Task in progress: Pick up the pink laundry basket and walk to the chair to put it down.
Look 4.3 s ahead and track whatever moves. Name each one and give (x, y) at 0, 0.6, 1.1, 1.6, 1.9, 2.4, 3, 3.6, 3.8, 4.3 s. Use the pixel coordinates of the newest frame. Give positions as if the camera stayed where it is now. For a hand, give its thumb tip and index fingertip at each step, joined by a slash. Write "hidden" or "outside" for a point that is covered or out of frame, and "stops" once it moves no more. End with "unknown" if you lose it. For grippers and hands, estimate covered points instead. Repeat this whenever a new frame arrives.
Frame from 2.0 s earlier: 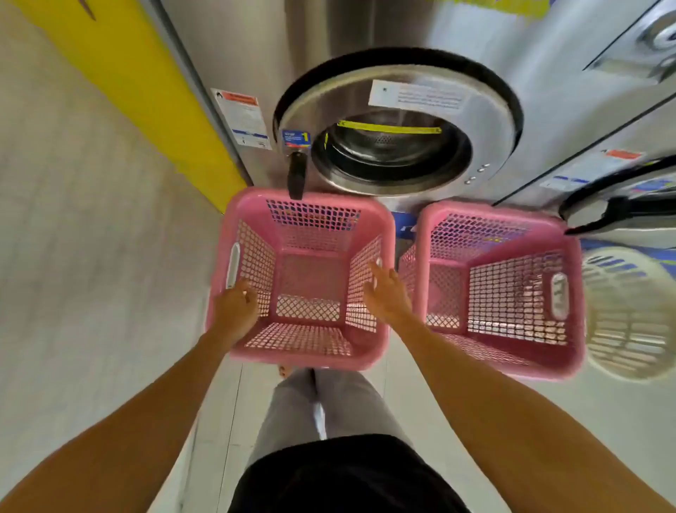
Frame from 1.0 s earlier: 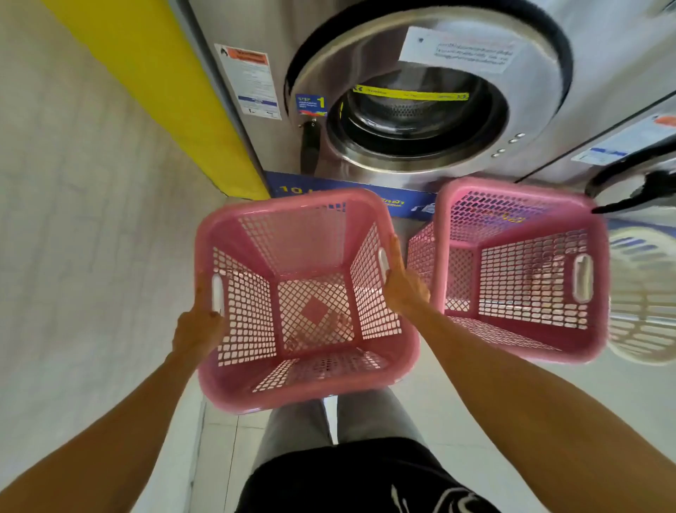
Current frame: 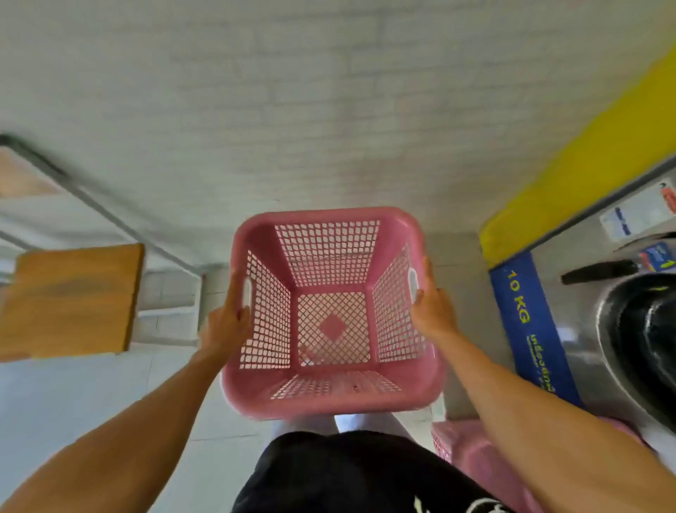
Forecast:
pink laundry basket: (333, 314) (168, 453) outside outside outside outside outside outside outside outside
left hand: (243, 307)/(235, 266) outside outside outside outside outside outside outside outside outside
right hand: (420, 290)/(428, 256) (237, 345)/(223, 310) (26, 489)/outside outside outside outside outside outside outside outside

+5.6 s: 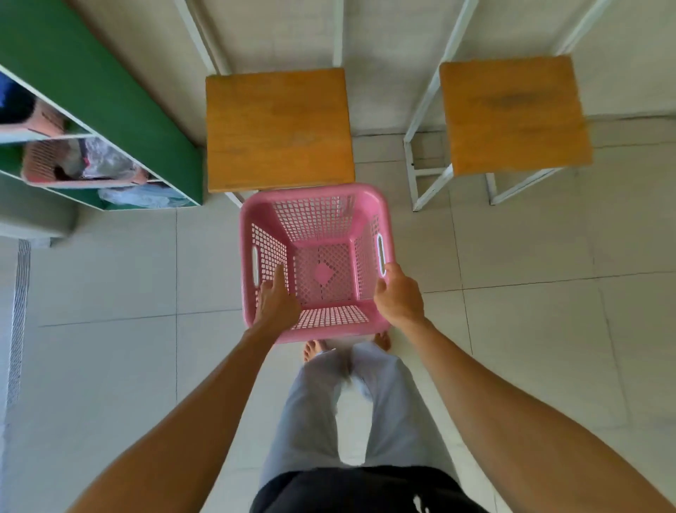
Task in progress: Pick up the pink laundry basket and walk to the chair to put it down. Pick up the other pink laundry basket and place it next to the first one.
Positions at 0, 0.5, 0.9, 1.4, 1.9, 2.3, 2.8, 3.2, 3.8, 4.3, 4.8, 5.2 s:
left hand: (296, 295)/(285, 263) (428, 315)/(427, 284) (646, 345)/(626, 319) outside outside outside outside outside outside outside outside outside
right hand: (382, 278)/(385, 268) (482, 317)/(484, 305) outside outside outside outside outside outside outside outside outside outside

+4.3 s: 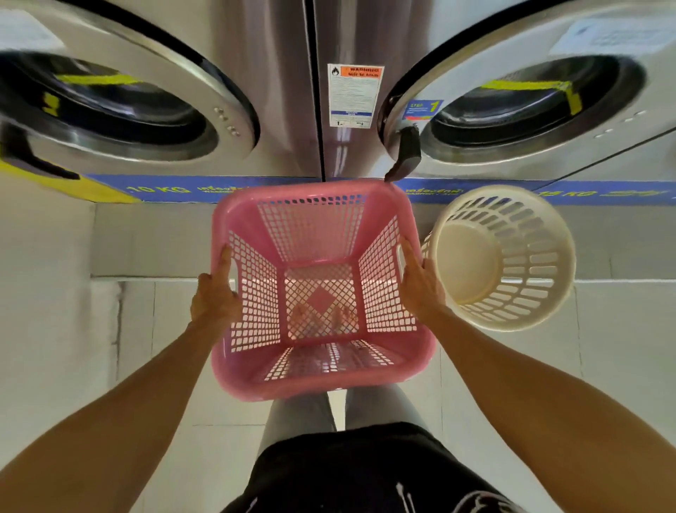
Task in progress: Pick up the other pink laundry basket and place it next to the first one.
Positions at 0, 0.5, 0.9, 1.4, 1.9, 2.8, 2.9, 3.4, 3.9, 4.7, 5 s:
pink laundry basket: (322, 291) (297, 329) (261, 402) outside outside outside outside outside outside outside outside
left hand: (236, 293)/(225, 246) (216, 387)/(167, 347) outside outside outside outside outside outside outside outside outside
right hand: (409, 273)/(404, 237) (372, 279)/(349, 246) (273, 318)/(247, 298) outside outside outside outside outside outside outside outside

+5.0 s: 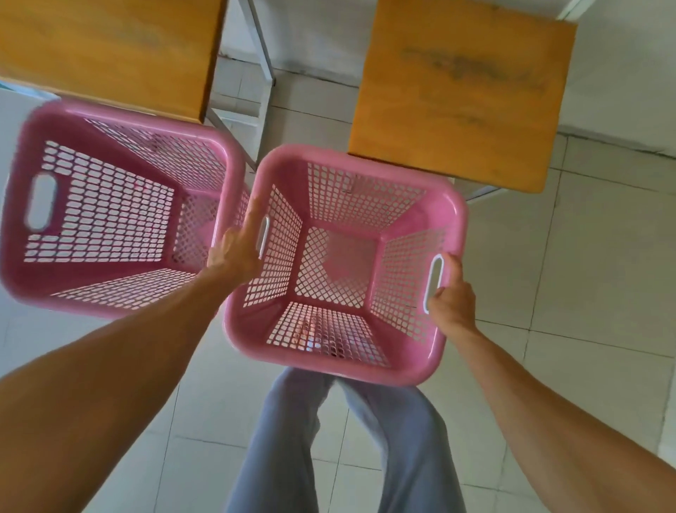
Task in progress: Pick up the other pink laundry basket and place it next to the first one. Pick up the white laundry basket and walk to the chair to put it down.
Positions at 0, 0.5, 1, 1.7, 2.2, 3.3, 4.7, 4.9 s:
pink laundry basket: (345, 265) (340, 259) (290, 198) stops
left hand: (247, 251)/(262, 187) (243, 261)/(248, 198) (263, 268)/(267, 247) (472, 346)/(456, 348) outside outside outside outside
right hand: (447, 290)/(445, 252) (431, 286)/(428, 254) (414, 303)/(433, 261) (558, 409)/(595, 364) outside outside outside outside

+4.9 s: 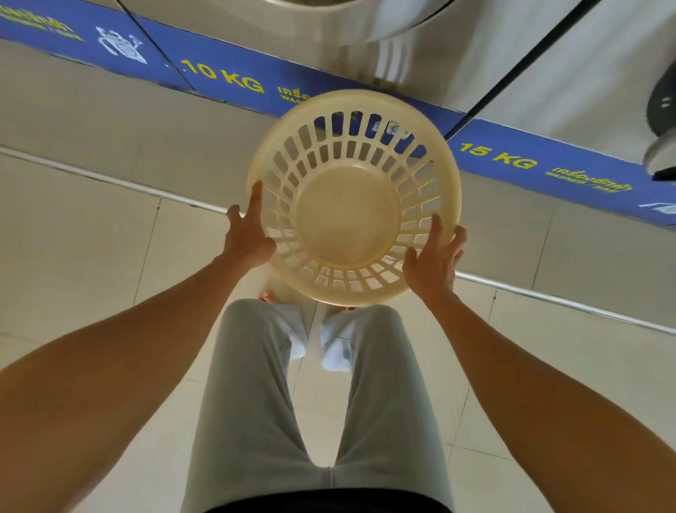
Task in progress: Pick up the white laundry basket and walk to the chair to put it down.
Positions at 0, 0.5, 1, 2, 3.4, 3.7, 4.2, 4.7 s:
round white laundry basket: (354, 199) (338, 235) (297, 298) outside outside outside outside outside
left hand: (269, 239)/(255, 183) (250, 274)/(233, 209) (168, 401)/(113, 315) outside outside outside outside outside
right hand: (413, 252)/(435, 218) (443, 259)/(454, 214) (456, 275)/(449, 213) outside outside outside outside outside

